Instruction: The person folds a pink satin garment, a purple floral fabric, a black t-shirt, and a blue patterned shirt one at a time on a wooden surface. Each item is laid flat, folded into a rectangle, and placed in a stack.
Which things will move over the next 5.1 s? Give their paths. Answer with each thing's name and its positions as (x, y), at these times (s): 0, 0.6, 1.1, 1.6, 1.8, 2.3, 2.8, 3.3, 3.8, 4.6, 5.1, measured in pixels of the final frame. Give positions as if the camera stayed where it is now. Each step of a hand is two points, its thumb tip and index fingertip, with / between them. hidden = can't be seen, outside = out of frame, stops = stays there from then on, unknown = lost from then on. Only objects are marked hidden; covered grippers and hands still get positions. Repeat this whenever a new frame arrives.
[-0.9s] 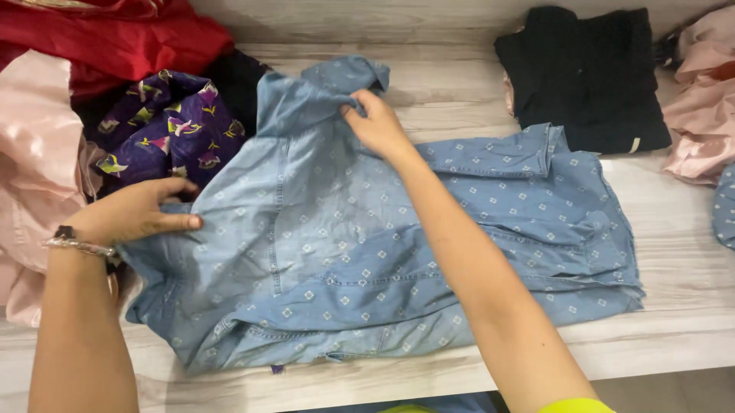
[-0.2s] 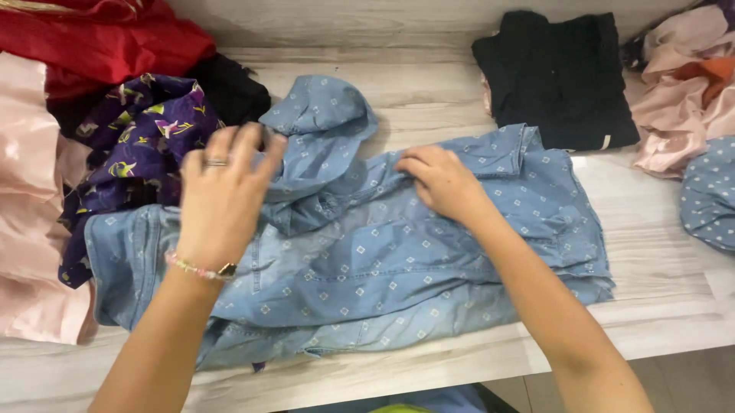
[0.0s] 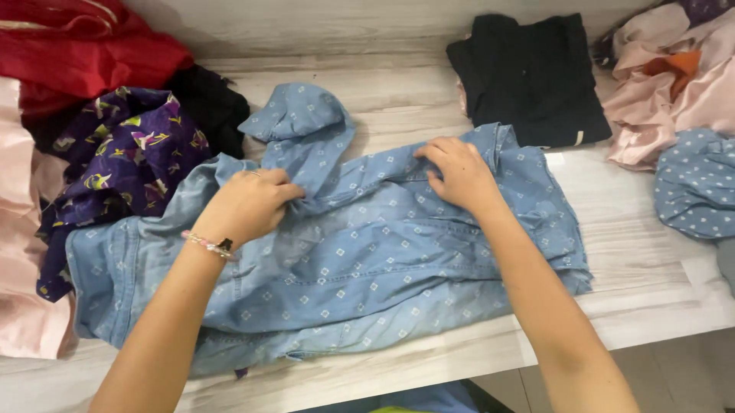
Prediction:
blue patterned denim shirt: (333, 247) (321, 256) (332, 251) (334, 260) (329, 258) (333, 265) (330, 269) (327, 267) (315, 264) (330, 264) (317, 265)
left hand: (277, 211)/(301, 199) (254, 265)/(266, 225) (187, 215)/(205, 179) (173, 195)/(166, 176) (192, 213)/(189, 194) (193, 215)/(183, 199) (241, 210)/(249, 202) (299, 233)/(279, 217) (294, 283)/(287, 268) (333, 236)/(336, 211) (399, 275)/(380, 222)
right hand: (432, 174)/(420, 156) (494, 221)/(483, 208) (303, 164)/(321, 115) (416, 204)/(411, 173) (434, 267)/(419, 225) (459, 268)/(480, 218) (511, 197)/(506, 186) (490, 215)/(480, 189) (486, 188)/(482, 158) (475, 265)/(441, 221) (522, 261)/(500, 240)

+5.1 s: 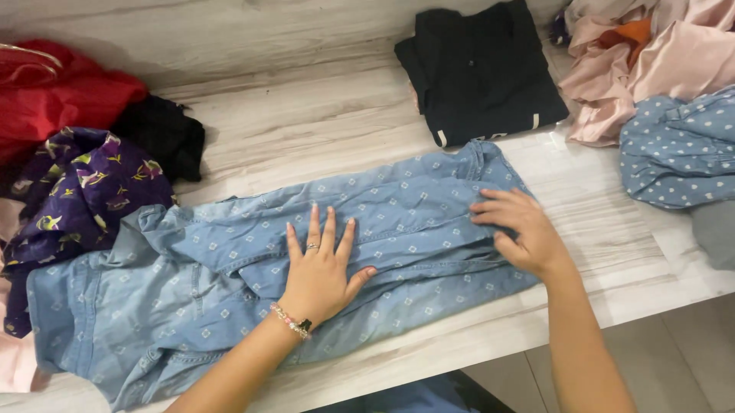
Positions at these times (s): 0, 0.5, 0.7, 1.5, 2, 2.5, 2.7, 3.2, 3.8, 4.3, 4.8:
blue patterned denim shirt: (293, 270) (289, 269) (297, 262) (235, 284) (248, 279) (321, 235) (304, 233) (285, 252) (290, 249) (279, 221) (319, 234)
left hand: (374, 271)/(350, 221) (462, 260)/(440, 210) (467, 247)/(448, 205) (277, 254)/(278, 218) (352, 295)/(314, 248) (348, 225)/(379, 218) (223, 233)/(270, 218) (231, 263)/(223, 222) (302, 251)/(271, 218) (257, 234)/(275, 210) (267, 276)/(246, 238)
right hand: (497, 242)/(473, 224) (475, 218)/(506, 168) (486, 202)/(491, 164) (325, 269)/(317, 220) (378, 247)/(388, 201) (348, 204)/(343, 136) (301, 223)/(289, 150) (264, 277)/(254, 214) (346, 236)/(371, 192) (264, 238)/(255, 188) (296, 266)/(276, 237)

